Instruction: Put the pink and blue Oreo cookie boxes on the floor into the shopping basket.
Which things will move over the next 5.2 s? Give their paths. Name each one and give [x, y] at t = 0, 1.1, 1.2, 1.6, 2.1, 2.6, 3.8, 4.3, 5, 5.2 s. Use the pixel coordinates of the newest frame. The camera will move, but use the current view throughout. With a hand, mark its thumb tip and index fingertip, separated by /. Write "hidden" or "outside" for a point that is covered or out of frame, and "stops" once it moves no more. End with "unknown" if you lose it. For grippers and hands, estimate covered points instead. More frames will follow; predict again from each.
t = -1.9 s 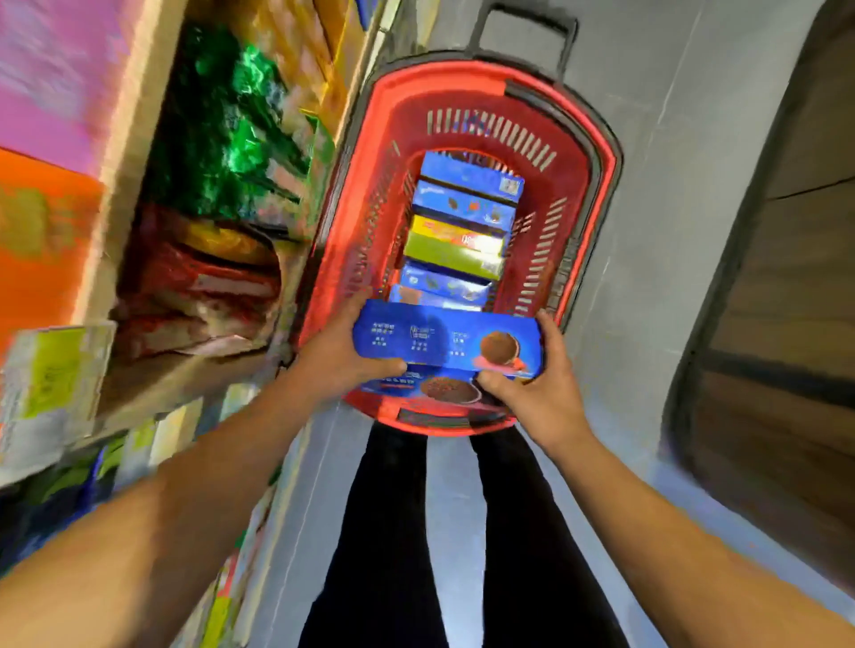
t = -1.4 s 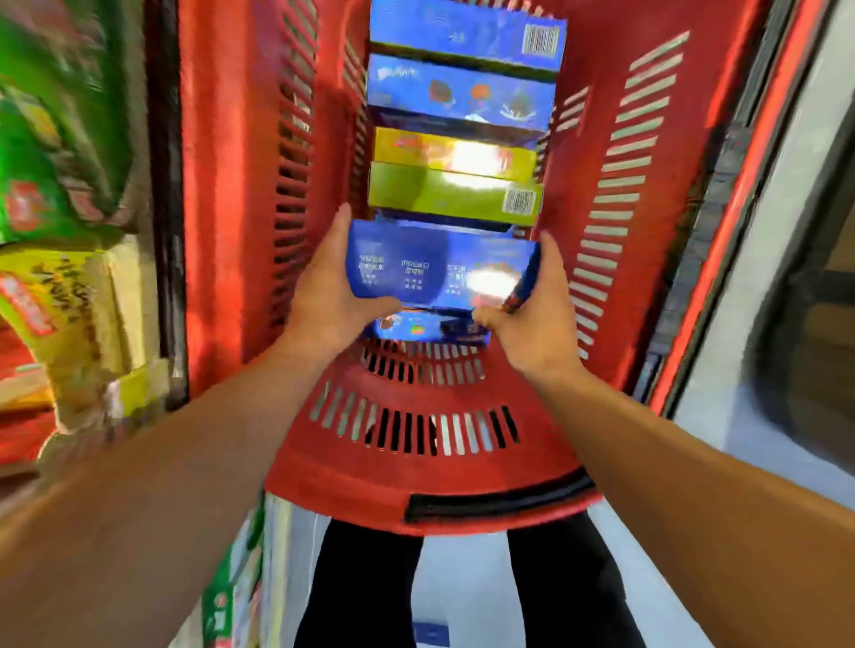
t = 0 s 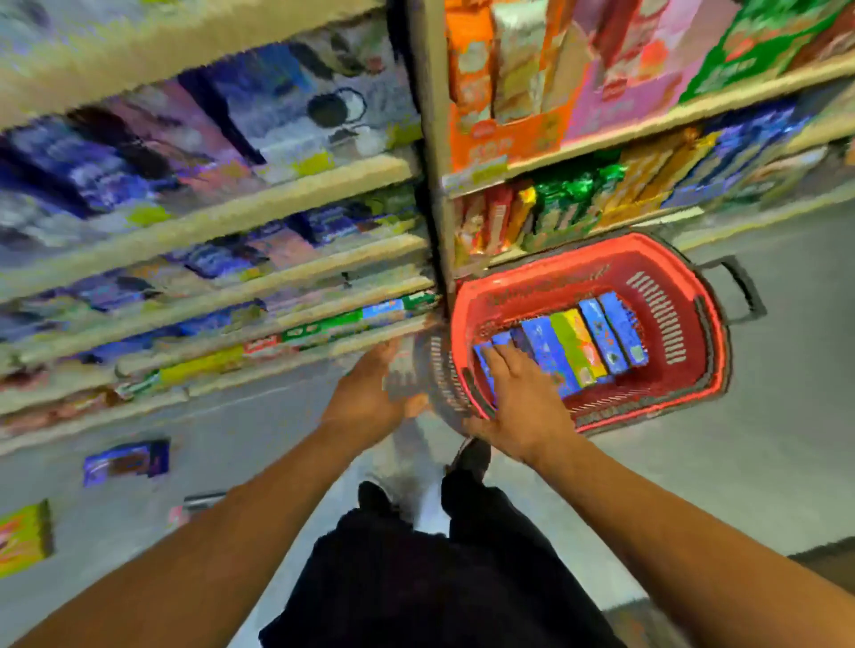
pink and blue Oreo box: [198, 506] [198, 506] [198, 506] [198, 506] [198, 506] [201, 527] outside outside outside outside
left hand: [431, 400]/[402, 338] outside outside outside [118, 615]/[100, 589] [201, 558]/[178, 528] outside outside outside outside
right hand: [461, 433]/[490, 361] outside outside outside [132, 588]/[147, 542] [210, 546]/[208, 503] outside outside outside outside

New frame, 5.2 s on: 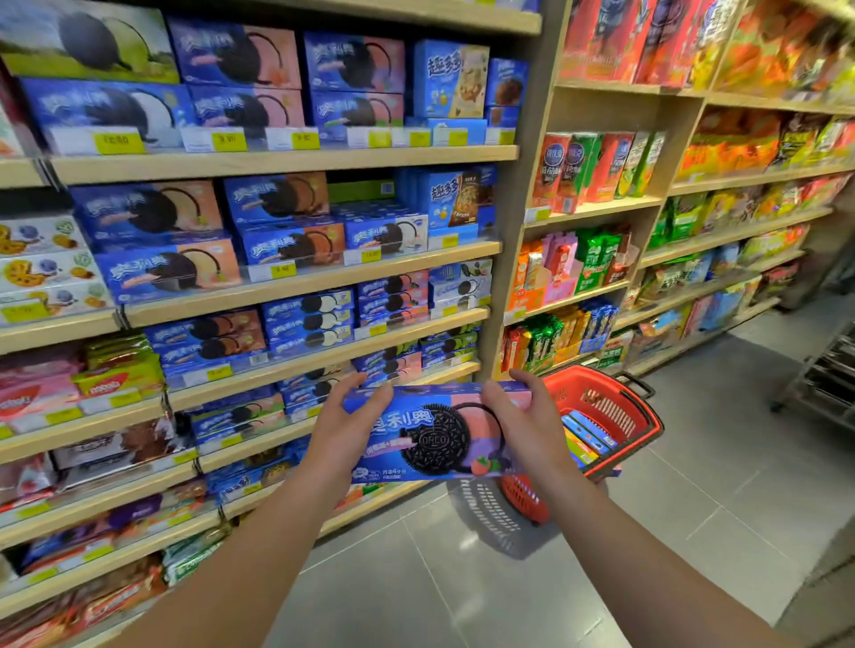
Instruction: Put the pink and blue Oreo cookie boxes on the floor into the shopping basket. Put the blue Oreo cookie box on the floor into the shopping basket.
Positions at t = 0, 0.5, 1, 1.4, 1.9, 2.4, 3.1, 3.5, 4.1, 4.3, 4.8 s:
pink and blue Oreo box: [436, 433] [531, 424] [572, 377] [586, 385] [576, 387] [555, 423] [549, 460] [550, 433] [550, 433] [550, 433] hidden
left hand: [390, 376]/[371, 364] [502, 369]/[478, 360] [550, 337]/[537, 334] [572, 355]/[554, 357] [567, 365]/[555, 368] [545, 407]/[538, 400] [536, 447]/[534, 436] [554, 400]/[550, 391] [536, 379]/[510, 361] [517, 400]/[478, 398] outside
right hand: [485, 383]/[504, 370] [580, 384]/[590, 378] [610, 351]/[617, 355] [613, 362]/[625, 372] [596, 383]/[609, 380] [568, 421]/[582, 438] [552, 468]/[577, 473] [566, 418]/[584, 412] [556, 388]/[542, 366] [531, 410]/[501, 384] [482, 611]/[419, 572]

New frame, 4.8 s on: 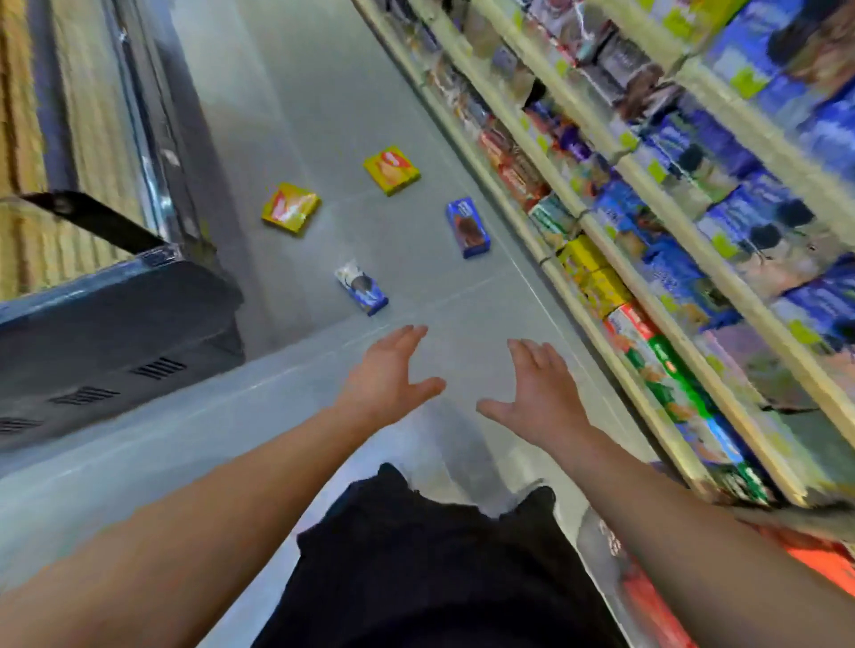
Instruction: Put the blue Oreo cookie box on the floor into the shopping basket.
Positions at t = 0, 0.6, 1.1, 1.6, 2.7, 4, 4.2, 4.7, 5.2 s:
white and blue coconut Oreo box: [361, 287] [361, 287] [361, 287] [361, 287] [352, 238] [479, 146] [514, 176] [668, 421] outside
left hand: [440, 381]/[422, 325] [310, 248]/[288, 214] [319, 210]/[306, 186] [337, 274]/[337, 253] [341, 234]/[342, 219] [473, 8]/[495, 31] [516, 39]/[550, 36] [744, 307]/[772, 280] outside
right hand: [476, 401]/[511, 337] [354, 264]/[375, 217] [350, 217]/[367, 193] [349, 274]/[368, 260] [368, 250]/[370, 224] [523, 124]/[560, 131] [576, 144]/[617, 182] [789, 504]/[818, 537] outside

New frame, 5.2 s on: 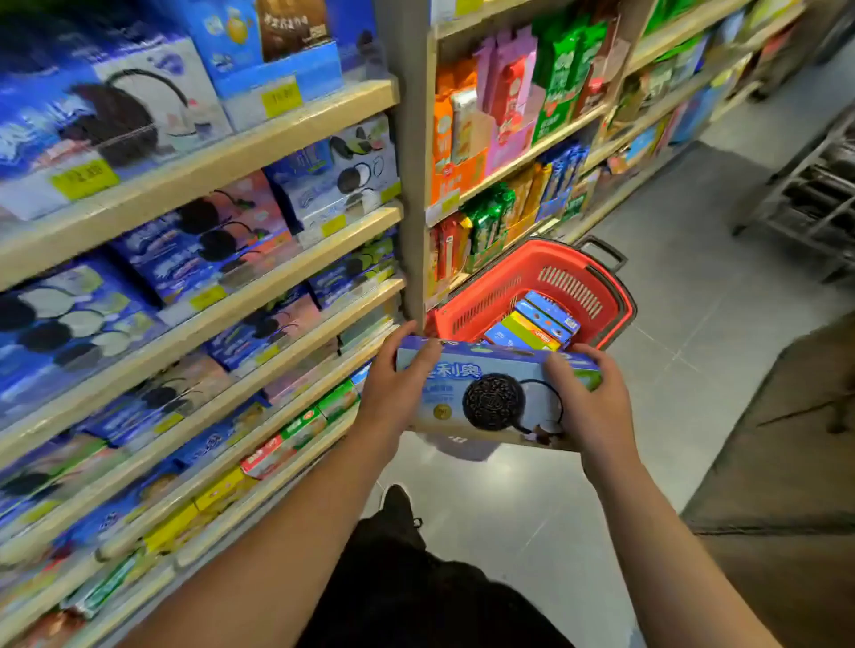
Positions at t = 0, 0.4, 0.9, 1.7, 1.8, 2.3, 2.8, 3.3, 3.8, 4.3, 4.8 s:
white and blue coconut Oreo box: [494, 394] [509, 332] [524, 309] [489, 386] [485, 389] [484, 398] [484, 398] hidden hidden hidden hidden
left hand: [439, 344]/[421, 325] [489, 254]/[479, 248] [517, 250]/[505, 248] [478, 350]/[479, 337] [477, 355]/[478, 341] [488, 344]/[487, 335] [518, 303]/[515, 295] [434, 329]/[401, 296] outside outside outside
right hand: [543, 354]/[564, 344] [555, 309]/[579, 304] [561, 288]/[585, 292] [501, 378]/[521, 380] [498, 383]/[517, 382] [502, 368]/[523, 368] [535, 334]/[564, 314] [480, 357]/[475, 314] [273, 602]/[224, 524] outside outside

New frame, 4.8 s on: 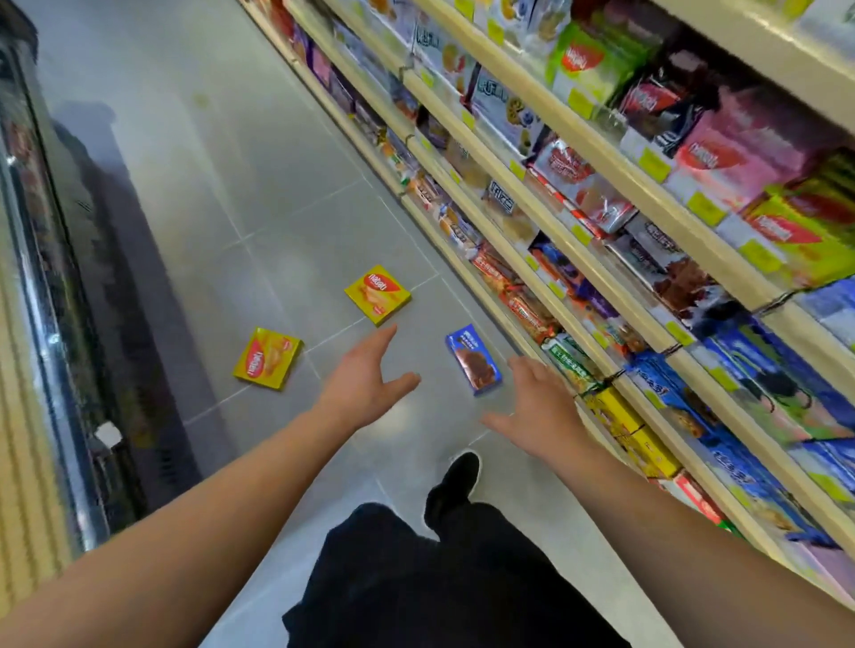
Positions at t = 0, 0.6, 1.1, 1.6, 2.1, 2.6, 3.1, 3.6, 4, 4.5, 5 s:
blue chocolate-coated Oreo box: [473, 358] [473, 358] [473, 358] [472, 352] [462, 361] [473, 334] [501, 380] [535, 590] outside outside outside
left hand: [417, 372]/[391, 321] [426, 299]/[425, 271] [445, 344]/[447, 320] [455, 361]/[479, 332] [447, 367]/[468, 341] [449, 344]/[484, 308] [473, 348]/[525, 321] [512, 547]/[589, 511] [642, 645]/[684, 590] outside outside
right hand: [480, 413]/[511, 358] [465, 321]/[496, 311] [463, 363]/[487, 359] [462, 371]/[494, 357] [459, 382]/[486, 362] [464, 359]/[511, 335] [485, 408]/[543, 393] outside/[565, 637] outside outside outside

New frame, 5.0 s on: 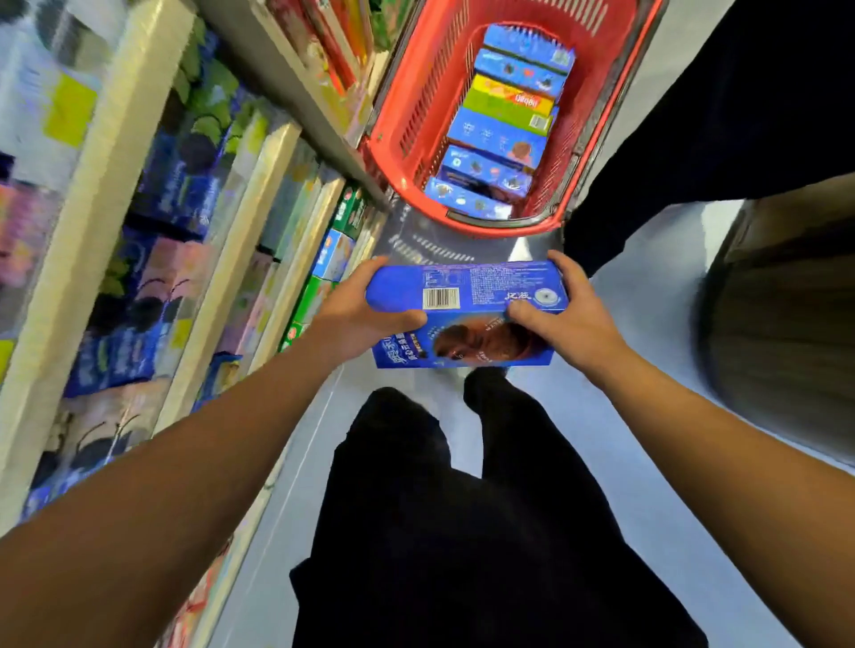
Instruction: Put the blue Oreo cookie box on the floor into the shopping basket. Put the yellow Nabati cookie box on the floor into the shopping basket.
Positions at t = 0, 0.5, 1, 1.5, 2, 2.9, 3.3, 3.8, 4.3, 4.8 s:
blue chocolate-coated Oreo box: [465, 313] [489, 121] [477, 173] [475, 162] [475, 162] hidden hidden hidden hidden hidden
left hand: [426, 315]/[390, 259] [453, 132]/[435, 73] [448, 183]/[438, 139] [464, 156]/[454, 136] [451, 255]/[377, 226] outside outside outside outside outside
right hand: [507, 305]/[547, 251] [517, 136]/[565, 115] [484, 192]/[521, 170] [484, 179]/[514, 146] [508, 262]/[478, 186] outside outside outside outside outside

